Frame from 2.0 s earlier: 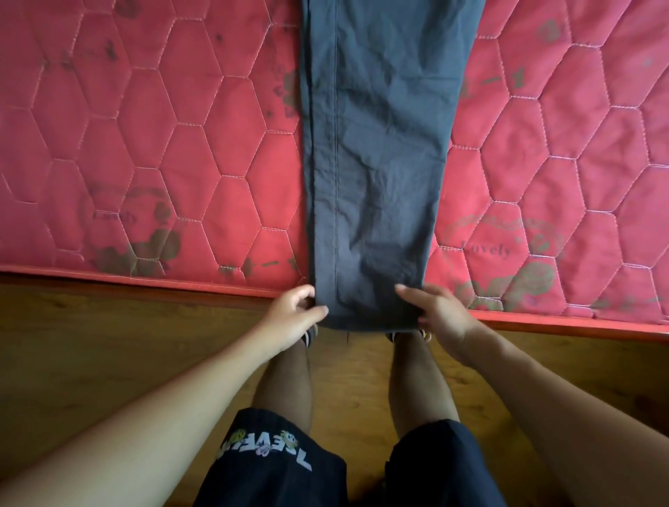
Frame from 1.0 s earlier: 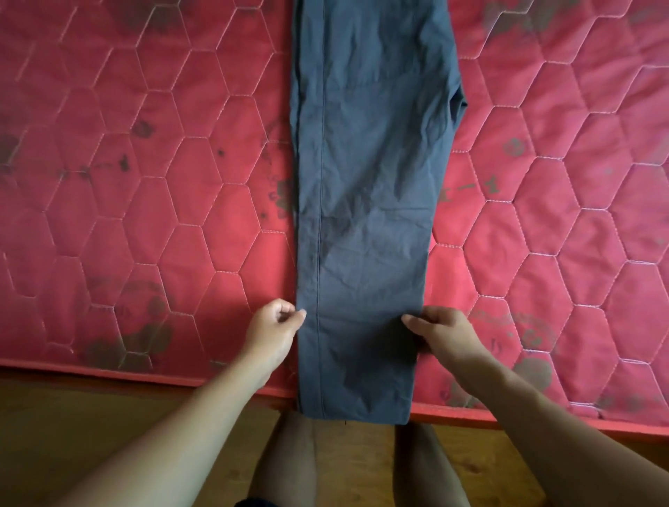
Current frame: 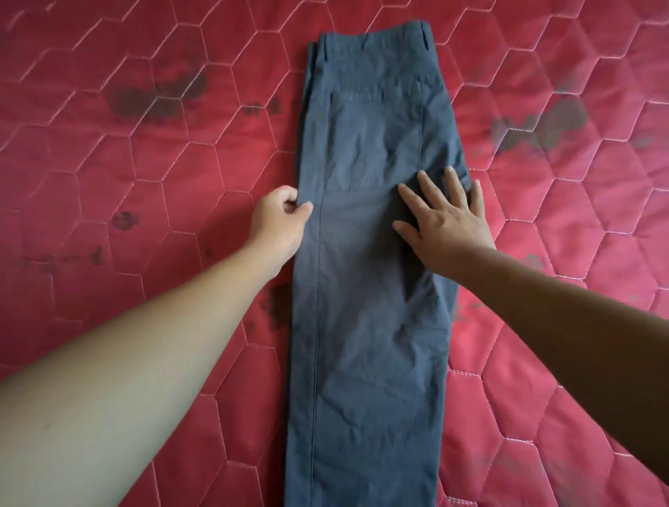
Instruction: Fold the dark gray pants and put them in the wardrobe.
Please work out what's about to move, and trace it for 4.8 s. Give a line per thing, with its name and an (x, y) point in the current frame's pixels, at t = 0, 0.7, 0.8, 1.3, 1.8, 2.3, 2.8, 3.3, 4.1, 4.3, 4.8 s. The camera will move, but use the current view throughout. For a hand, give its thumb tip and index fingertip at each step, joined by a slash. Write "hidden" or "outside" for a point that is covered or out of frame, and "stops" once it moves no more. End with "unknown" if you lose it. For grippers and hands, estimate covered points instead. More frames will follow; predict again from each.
dark gray pants: (374, 277) (380, 252) (379, 245) (373, 225) (368, 238) (362, 281) (364, 289) (362, 286) (369, 296) (368, 302) (373, 251)
left hand: (305, 206)/(302, 212) (363, 145)/(355, 112) (365, 141)/(355, 104) (360, 84)/(343, 48) (349, 177)/(341, 138) (325, 415)/(319, 367) (277, 505)/(301, 478) (279, 403)/(293, 406) (310, 462)/(309, 449) (306, 399)/(311, 386) (318, 212)/(327, 221)
right hand: (396, 224)/(406, 183) (383, 144)/(396, 109) (377, 139)/(391, 103) (384, 88)/(396, 58) (377, 180)/(389, 143) (358, 446)/(375, 391) outside/(365, 488) (428, 430)/(408, 426) (387, 484)/(375, 461) (378, 431)/(366, 424) (393, 220)/(375, 241)

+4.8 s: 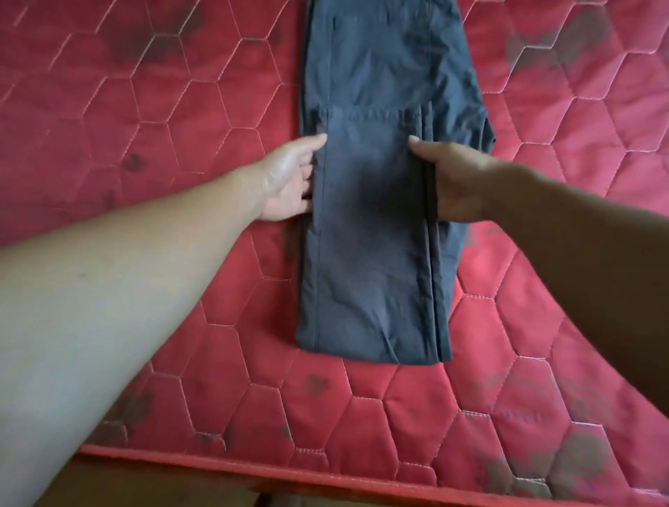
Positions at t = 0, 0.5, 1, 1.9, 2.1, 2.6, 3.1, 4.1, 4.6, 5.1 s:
dark gray pants: (385, 178) (384, 227) (379, 213) (382, 283) (381, 277) (379, 266) (379, 257) (385, 258) (387, 263) (393, 206)
left hand: (327, 136)/(336, 153) (332, 413)/(320, 396) (320, 176)/(332, 168) (332, 388)/(329, 377) (325, 242)/(324, 234) (334, 121)/(317, 75) (353, 231)/(341, 182) (316, 389)/(317, 358) (275, 384)/(311, 366) (318, 202)/(316, 205)
right hand: (404, 143)/(387, 166) (409, 403)/(393, 394) (406, 156)/(386, 168) (407, 394)/(389, 396) (397, 258)/(382, 266) (398, 136)/(408, 86) (392, 240)/(398, 195) (436, 404)/(431, 370) (475, 395)/(441, 376) (481, 205)/(463, 225)

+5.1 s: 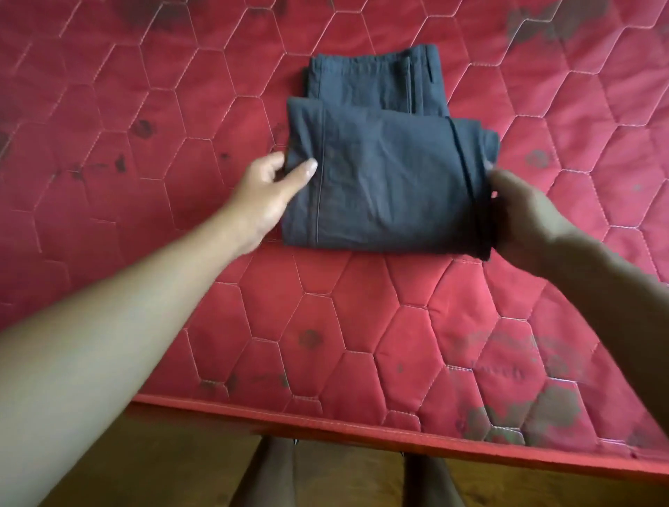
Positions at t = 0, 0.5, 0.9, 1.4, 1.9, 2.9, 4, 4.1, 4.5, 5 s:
dark gray pants: (387, 167) (382, 237) (394, 219) (390, 208) (379, 209) (384, 207) (406, 164) (397, 211) stops
left hand: (317, 162)/(315, 167) (310, 285)/(315, 267) (313, 211)/(318, 198) (343, 208)/(334, 160) (342, 256)/(332, 209) (360, 169)/(353, 123) (334, 255)/(351, 219) (343, 300)/(352, 268) (364, 238)/(358, 192) (368, 189)/(362, 144)
right hand: (469, 167)/(452, 186) (419, 280)/(440, 290) (451, 218)/(442, 212) (423, 209)/(434, 165) (388, 246)/(403, 199) (398, 149)/(416, 110) (465, 242)/(455, 227) (432, 316)/(430, 286) (392, 245)/(407, 198) (407, 187)/(421, 146)

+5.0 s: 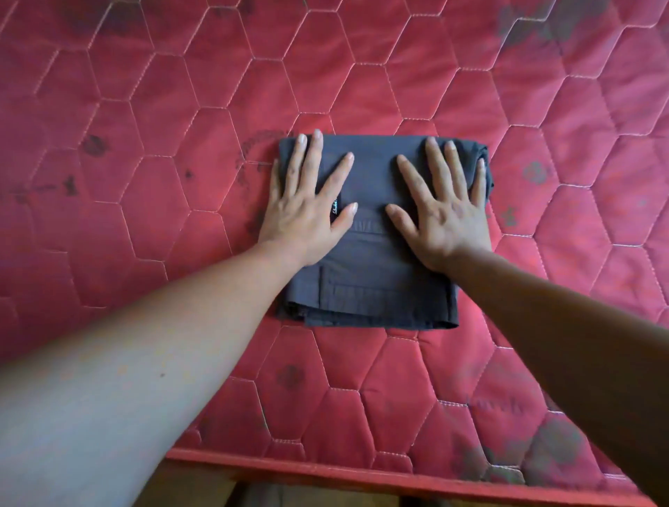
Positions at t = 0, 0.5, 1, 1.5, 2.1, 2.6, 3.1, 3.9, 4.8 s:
dark gray pants: (376, 230) (374, 250) hidden hidden hidden hidden hidden hidden hidden
left hand: (349, 207)/(342, 158) (308, 262)/(323, 216) unknown
right hand: (393, 205)/(407, 160) (425, 274)/(426, 236) unknown

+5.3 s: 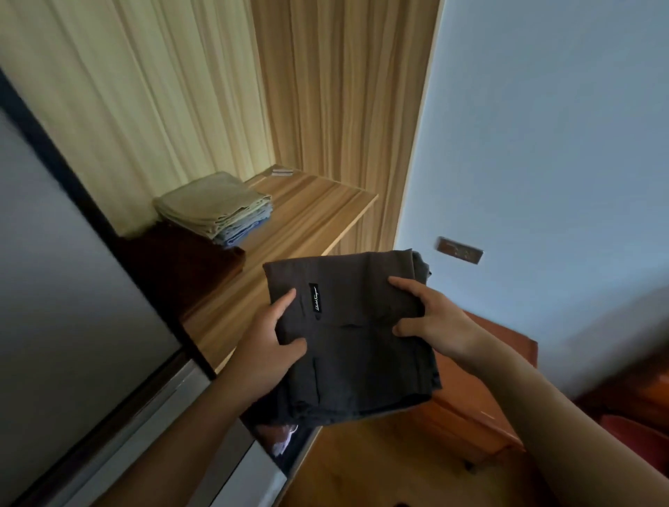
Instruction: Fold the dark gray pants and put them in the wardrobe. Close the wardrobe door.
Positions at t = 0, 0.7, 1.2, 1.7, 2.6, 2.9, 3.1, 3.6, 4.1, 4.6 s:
dark gray pants: (350, 335) (283, 200) (216, 170) (213, 193) (224, 185) (224, 185) (224, 185) (224, 185) (224, 185) hidden
sliding wardrobe door: (63, 345) (63, 345) (63, 345) (63, 345) (63, 345) (63, 345) (63, 345) (63, 345) outside outside
left hand: (308, 337)/(296, 285) (258, 226)/(233, 203) (191, 191)/(167, 181) (205, 205)/(180, 196) (231, 237)/(218, 241) (267, 263)/(256, 265) (275, 328)/(273, 341) (163, 418)/(113, 396) outside outside
right hand: (393, 327)/(389, 279) (304, 197)/(283, 178) (238, 163)/(223, 147) (209, 201)/(203, 186) (264, 211)/(253, 205) (303, 233)/(290, 223) (327, 263)/(309, 250) (310, 263)/(279, 238) outside/(21, 152) (72, 122)/(108, 103)

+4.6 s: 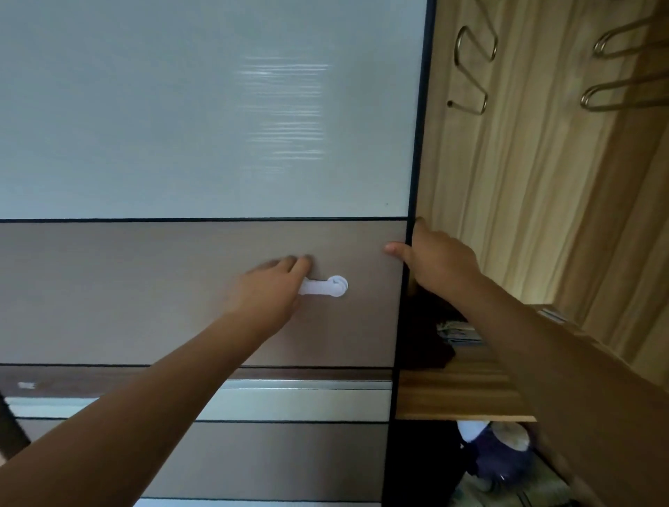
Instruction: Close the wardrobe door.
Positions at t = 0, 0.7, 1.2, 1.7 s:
sliding wardrobe door: (199, 287) (363, 270) (466, 273) (530, 278)
left hand: (300, 291)/(305, 264) (458, 307)/(476, 289) (569, 292)/(618, 252) (645, 304)/outside
right hand: (388, 238)/(410, 232) (589, 297)/(598, 306) (621, 331)/outside outside

